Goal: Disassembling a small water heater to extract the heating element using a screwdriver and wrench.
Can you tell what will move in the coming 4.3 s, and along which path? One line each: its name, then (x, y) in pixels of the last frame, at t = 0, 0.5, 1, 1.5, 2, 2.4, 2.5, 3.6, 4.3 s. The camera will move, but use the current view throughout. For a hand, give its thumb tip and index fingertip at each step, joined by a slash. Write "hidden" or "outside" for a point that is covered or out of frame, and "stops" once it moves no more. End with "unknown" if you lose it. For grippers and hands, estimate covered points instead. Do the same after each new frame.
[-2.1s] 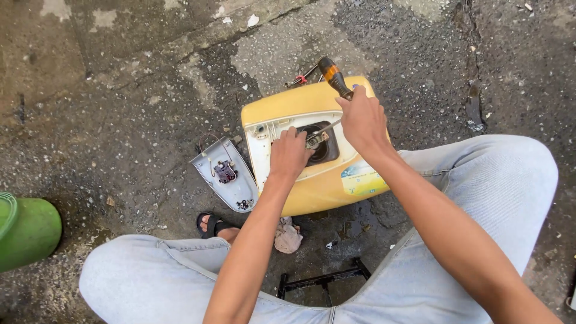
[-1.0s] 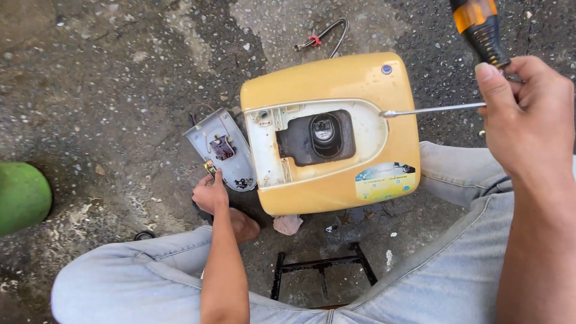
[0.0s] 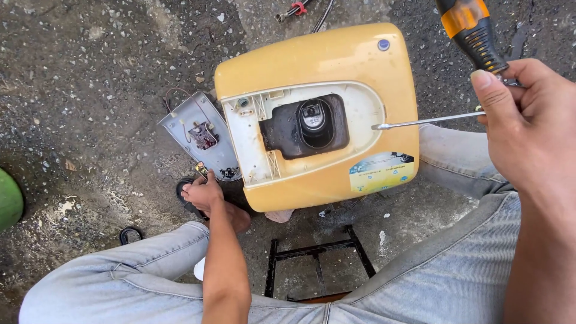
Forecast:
orange-black screwdriver and steel wrench: (486, 58) (475, 63) (473, 69) (504, 45) (521, 49) (520, 52) (517, 52) (506, 58) (502, 69)
small metal clamp bracket: (203, 170) (200, 171) (216, 165) (216, 165) (216, 165) (216, 165) (216, 165) (216, 165) hidden
heating element with black oval flange: (312, 116) (312, 116) (312, 116) (312, 116) (311, 105) (306, 104) (307, 105) (298, 114) (295, 118)
left hand: (210, 171)/(204, 180) (208, 171)/(202, 180) (197, 163)/(191, 173) (271, 121)/(268, 117) (311, 117)/(310, 126) (314, 116)/(310, 124) (312, 119)/(309, 126) (302, 124)/(302, 126) (303, 121)/(297, 126)
right hand: (483, 79)/(487, 80) (473, 83)/(479, 84) (471, 89)/(477, 89) (501, 63)/(508, 64) (513, 70)/(519, 70) (512, 70)/(518, 72) (509, 71)/(515, 75) (505, 83)/(511, 76) (498, 88)/(507, 92)

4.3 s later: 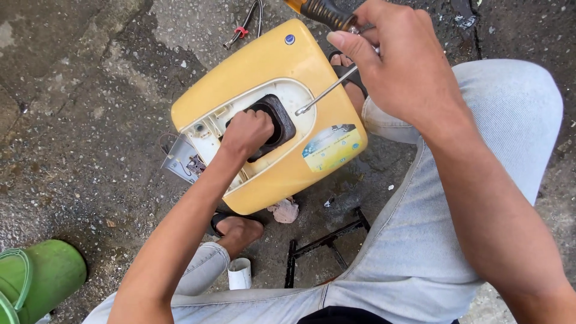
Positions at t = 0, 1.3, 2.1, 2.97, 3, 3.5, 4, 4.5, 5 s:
orange-black screwdriver and steel wrench: (337, 22) (325, 34) (319, 40) (307, 47) (305, 46) (306, 52) stops
left hand: (260, 120)/(256, 126) (259, 140)/(255, 145) (255, 137)/(253, 138) (249, 139)/(247, 137) (250, 140)/(248, 136) (250, 136)/(247, 137) (247, 142)/(247, 133) (273, 143)/(261, 110) (279, 127)/(267, 112)
right hand: (342, 38)/(353, 38) (332, 54)/(343, 43) (328, 60)/(334, 47) (315, 64)/(323, 52) (315, 64)/(323, 52) (311, 66)/(327, 57) (308, 69)/(324, 60) (308, 62)/(319, 51) (310, 61)/(319, 56)

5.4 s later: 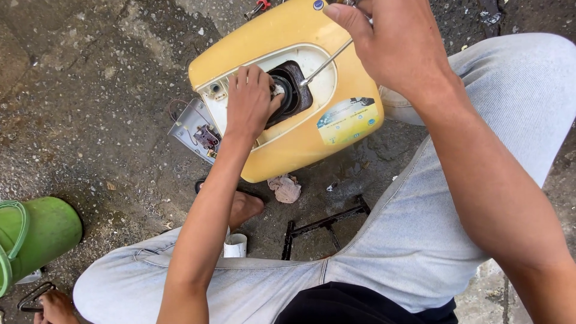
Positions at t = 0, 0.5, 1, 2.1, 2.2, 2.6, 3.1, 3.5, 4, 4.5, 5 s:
orange-black screwdriver and steel wrench: (340, 5) (339, 8) outside outside outside outside outside outside (333, 19) (336, 13) (342, 10)
heating element with black oval flange: (276, 94) (270, 105) (269, 108) (267, 97) (265, 94) (257, 65) (250, 22) (246, 12) (261, 14) stops
left hand: (282, 94)/(265, 83) (279, 93)/(266, 85) (271, 92)/(270, 93) (260, 79)/(263, 75) (259, 76)/(261, 70) (254, 47)/(251, 49) (247, 12)/(246, 12) (249, 2)/(248, 4) (259, 7)/(263, 12) (260, 12)/(260, 17) (261, 9)/(266, 9)
right hand: (337, 12)/(350, 13) (340, 15)/(353, 19) (342, 14)/(355, 10) outside (354, 2)/outside (364, 6)/(376, 14) (369, 11)/(378, 14) (361, 14)/(369, 20) (342, 30)/(353, 39) (345, 26)/(351, 31) (348, 23)/(355, 28)

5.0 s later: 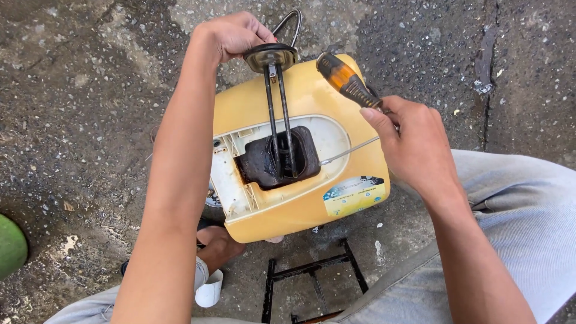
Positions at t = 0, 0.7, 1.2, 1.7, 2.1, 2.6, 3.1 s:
orange-black screwdriver and steel wrench: (366, 99) (372, 86) (321, 106) (296, 106) stops
heating element with black oval flange: (270, 57) (148, 144) outside (113, 230) (112, 210) (128, 195) (162, 194)
left hand: (268, 53)/(274, 54) (164, 74)/(162, 76) outside (111, 207)/(111, 205) (111, 190)/(113, 190) (125, 183)/(129, 182) (162, 192)/(163, 190)
right hand: (372, 116)/(377, 118) (383, 106)/(386, 113) (333, 124)/(342, 123) (312, 126)/(323, 119) (314, 126)/(324, 130) (315, 126)/(324, 129) (311, 129)/(318, 125)

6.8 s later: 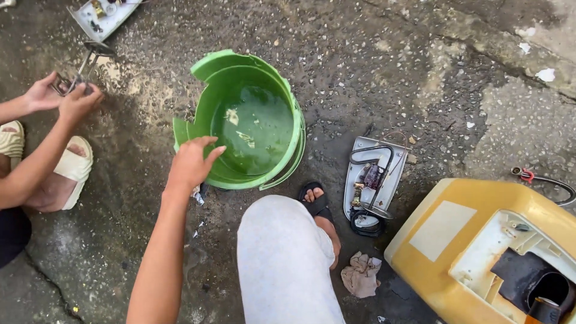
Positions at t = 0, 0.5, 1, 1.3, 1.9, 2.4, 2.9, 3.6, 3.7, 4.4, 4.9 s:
broken green plastic bucket: (243, 121) (233, 123) (220, 117) (242, 122) stops
white plastic cup with print: (251, 254) (251, 254) (251, 254) (251, 254) (251, 246) (145, 173) (247, 118) (224, 97) (222, 92) (433, 212) (453, 261)
left hand: (221, 149)/(215, 142) (225, 150)/(220, 142) (226, 157)/(218, 146) (193, 185)/(176, 172) (270, 244)/(231, 235) (173, 177)/(100, 174) (251, 128)/(240, 88) (204, 98)/(206, 86) (202, 91)/(204, 78) (408, 203)/(390, 165) (443, 250)/(419, 207)

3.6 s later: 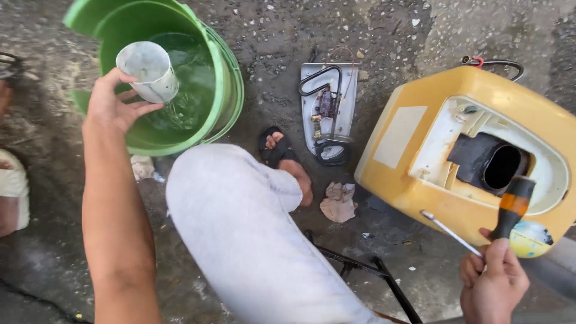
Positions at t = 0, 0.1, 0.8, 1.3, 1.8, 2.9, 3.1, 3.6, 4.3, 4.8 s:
orange-black screwdriver and steel wrench: (503, 227) (518, 233) outside outside outside outside outside outside outside outside
white plastic cup with print: (148, 72) (138, 67) (382, 134) (428, 176) (432, 179) (475, 187) (487, 183) (501, 146) (492, 159) (159, 67)
left hand: (130, 79)/(134, 66) (119, 71)/(123, 58) (348, 128)/(333, 93) (418, 169)/(388, 131) (420, 176)/(395, 130) (464, 202)/(471, 149) (481, 202)/(499, 151) (478, 166)/(517, 123) (450, 174)/(512, 134) (153, 43)/(88, 18)
right hand: (502, 239)/(484, 232) (516, 245)/(496, 238) outside outside outside outside outside outside outside outside

